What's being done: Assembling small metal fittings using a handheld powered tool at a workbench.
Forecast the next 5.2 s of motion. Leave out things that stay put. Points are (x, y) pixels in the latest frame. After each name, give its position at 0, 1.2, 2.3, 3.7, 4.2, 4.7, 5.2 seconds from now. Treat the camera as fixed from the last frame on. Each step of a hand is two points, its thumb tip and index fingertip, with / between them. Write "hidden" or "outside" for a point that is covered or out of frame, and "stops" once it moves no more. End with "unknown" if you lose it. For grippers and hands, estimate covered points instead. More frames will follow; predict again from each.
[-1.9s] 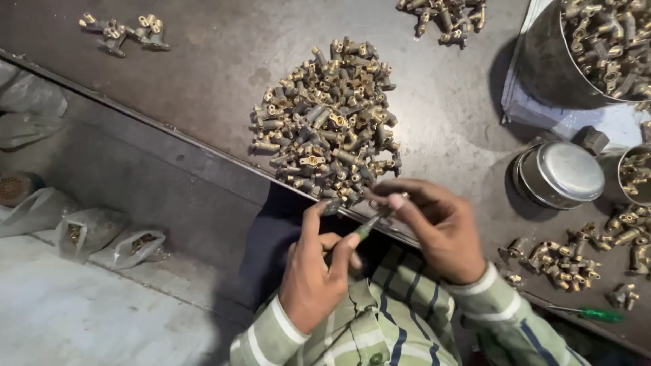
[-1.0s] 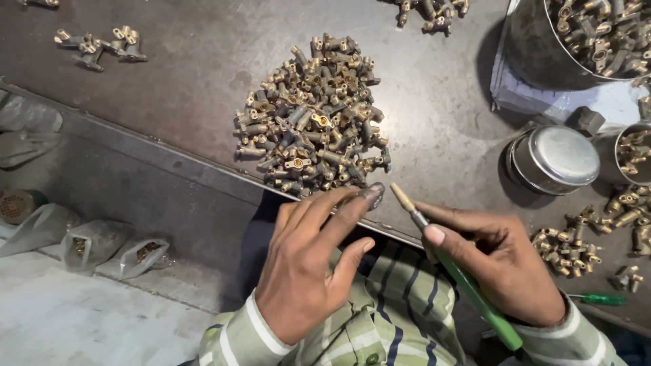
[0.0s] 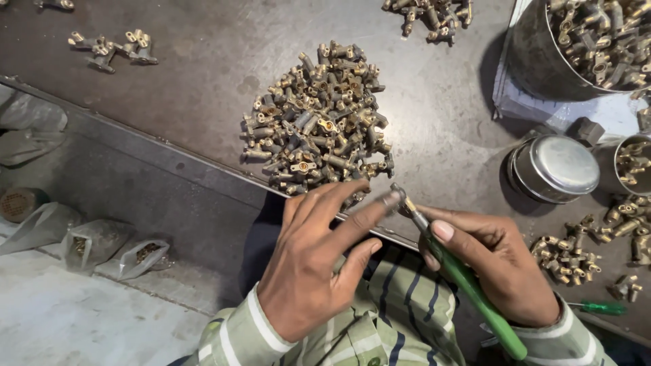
green-handled screwdriver: (468, 285) (351, 219) (381, 231) (375, 232) (364, 219) (350, 220) (310, 220)
brass valve fitting: hidden (420, 182) (434, 182) (443, 188) (431, 193) (562, 90) hidden
left hand: (374, 247)/(391, 196) (329, 232)/(321, 205) (362, 237)/(362, 217) (360, 237)/(352, 206) (332, 241)/(340, 222) (339, 227)/(323, 203) (301, 231)/(283, 211)
right hand: (444, 231)/(412, 210) (449, 176)/(424, 162) (455, 175)/(440, 169) (461, 190)/(445, 172) (448, 187)/(433, 184) (591, 93)/(574, 88) (481, 141)/(474, 136)

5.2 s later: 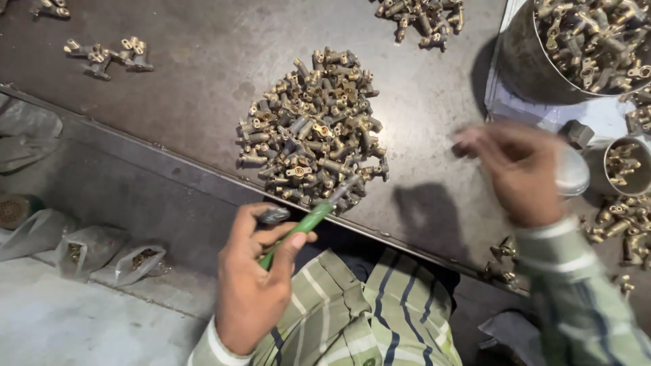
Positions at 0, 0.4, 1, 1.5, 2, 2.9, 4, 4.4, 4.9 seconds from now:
green-handled screwdriver: (308, 223) (291, 228) (369, 217) (313, 256) (343, 242) (463, 284) (453, 275) (345, 213) (362, 230)
brass valve fitting: (376, 170) (369, 175) (412, 191) (359, 219) (384, 206) hidden hidden (411, 199) (433, 200)
left hand: (299, 233)/(281, 213) (284, 237)/(263, 218) (349, 251)/(362, 215) (308, 269)/(291, 248) (331, 248)/(320, 221) (362, 250)/(369, 198) (371, 254)/(372, 202) (329, 228)/(317, 202) (337, 235)/(335, 208)
right hand: (477, 143)/(470, 138) (382, 186)/(384, 166) (418, 186)/(422, 190) (416, 189)/(413, 187) (388, 205)/(378, 190) (434, 243)/(414, 213) (433, 225)/(405, 202) (426, 190)/(406, 173) (457, 195)/(433, 162)

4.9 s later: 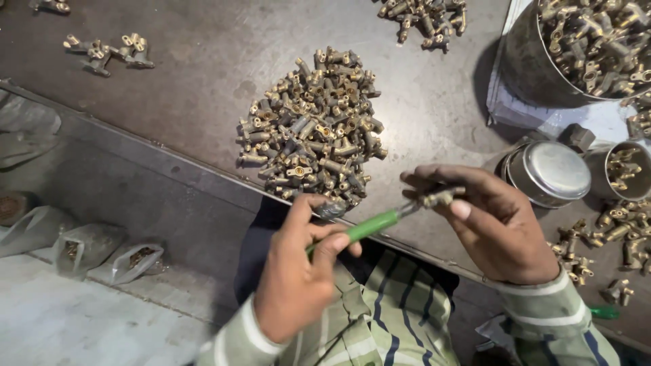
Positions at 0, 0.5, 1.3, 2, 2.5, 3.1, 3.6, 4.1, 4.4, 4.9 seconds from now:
green-handled screwdriver: (364, 229) (350, 235) (350, 226) (367, 237) (376, 235) (369, 241) (370, 239) (366, 231) (352, 235) (344, 229)
brass valve fitting: (437, 198) (423, 204) (413, 204) (421, 191) (426, 188) (422, 208) (502, 155) (425, 196) (425, 196) hidden
left hand: (339, 234)/(337, 207) (326, 238)/(320, 213) (319, 242)/(326, 234) (346, 249)/(345, 224) (360, 243)/(354, 221) (360, 246)/(346, 212) (353, 243)/(349, 215) (356, 248)/(350, 229) (350, 241)/(334, 209) (334, 238)/(320, 208)
right hand: (460, 194)/(435, 161) (446, 207)/(437, 185) (436, 183)/(419, 193) (440, 186)/(425, 179) (449, 176)/(433, 172) (475, 189)/(442, 191) (513, 164)/(499, 171) (444, 195)/(428, 178) (439, 198)/(429, 177) (600, 83)/(584, 83)

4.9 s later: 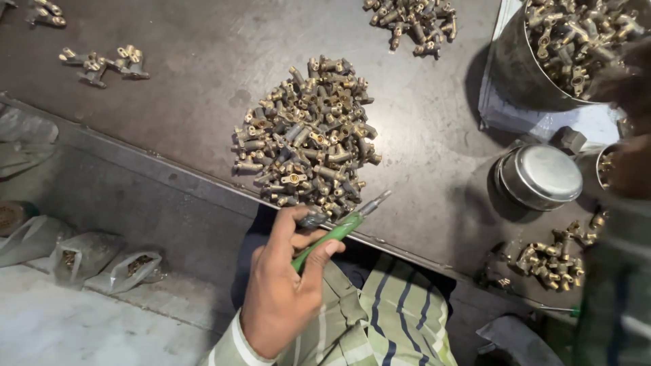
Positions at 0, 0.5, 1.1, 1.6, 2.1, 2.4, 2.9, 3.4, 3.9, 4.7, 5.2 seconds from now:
green-handled screwdriver: (338, 233) (297, 230) (357, 229) (322, 271) (336, 246) (375, 242) (463, 285) (463, 284) (465, 279) (357, 220) (345, 217)
brass valve fitting: (371, 157) (364, 150) (413, 193) (376, 238) (373, 205) hidden hidden hidden hidden (430, 177) (408, 185)
left hand: (328, 241)/(314, 212) (289, 238)/(273, 215) (352, 244)/(344, 214) (320, 275)/(301, 245) (327, 251)/(311, 221) (366, 244)/(341, 201) (366, 251)/(372, 198) (335, 237)/(380, 186) (369, 254)/(386, 205) (322, 256)/(339, 222) (318, 234)/(315, 209)
right hand: (587, 84)/(571, 84) (369, 160)/(370, 141) (422, 191)/(413, 180) (380, 216)/(362, 199) (373, 206)/(366, 191) (401, 223)/(377, 207) (430, 238)/(410, 211) (431, 233)/(407, 215) (438, 225)/(406, 208) (453, 158)/(432, 155) (429, 180)/(409, 171)

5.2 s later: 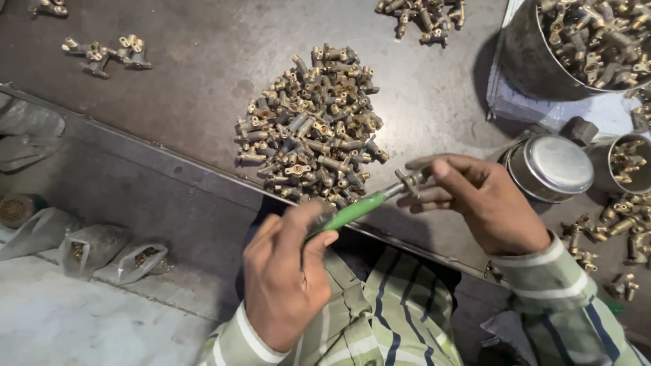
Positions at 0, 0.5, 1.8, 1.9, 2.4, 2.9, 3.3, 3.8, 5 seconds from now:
green-handled screwdriver: (351, 212) (338, 210) (356, 237) (344, 226) (348, 224) (357, 227) (358, 218) (371, 237) (350, 209)
brass valve fitting: (415, 180) (403, 182) (427, 202) (420, 184) (414, 180) (411, 183) (416, 180) (422, 186) hidden
left hand: (323, 230)/(320, 204) (303, 227)/(310, 208) (338, 246)/(326, 217) (329, 240)/(316, 218) (333, 234)/(317, 210) (344, 240)/(327, 210) (353, 231)/(342, 206) (351, 240)/(351, 210) (342, 220)/(324, 188)
right hand: (436, 175)/(415, 166) (430, 164)/(410, 177) (458, 190)/(455, 195) (472, 162)/(435, 150) (438, 177)/(421, 167) (428, 180)/(415, 160) (433, 176)/(419, 169) (436, 186)/(423, 170) (510, 124)/(539, 98)

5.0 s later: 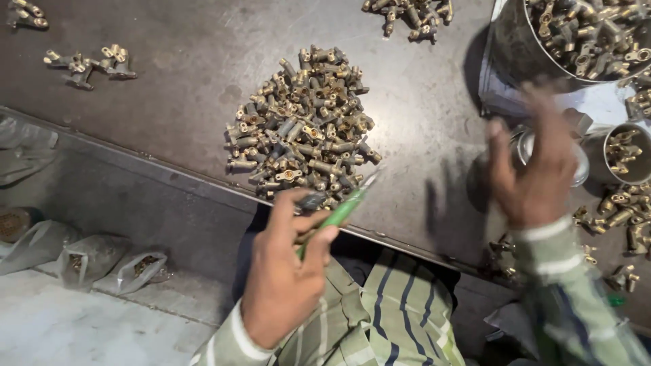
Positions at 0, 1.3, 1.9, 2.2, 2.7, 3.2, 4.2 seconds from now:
green-handled screwdriver: (338, 216) (289, 229) (284, 239) (320, 229) (325, 245) (310, 262) (446, 297)
brass valve fitting: (369, 153) (369, 153) (375, 152) (399, 170) (365, 208) (351, 219) hidden
left hand: (330, 227)/(311, 195) (279, 245)/(256, 212) (275, 254)/(252, 227) (312, 244)/(293, 214) (315, 260)/(302, 223) (308, 273)/(289, 249) (350, 271)/(352, 211)
right hand: (498, 122)/(525, 94) outside (386, 158)/(390, 148) (411, 176)/(404, 159) (376, 208)/(366, 194) (368, 215)/(362, 196) (411, 255)/(391, 228)

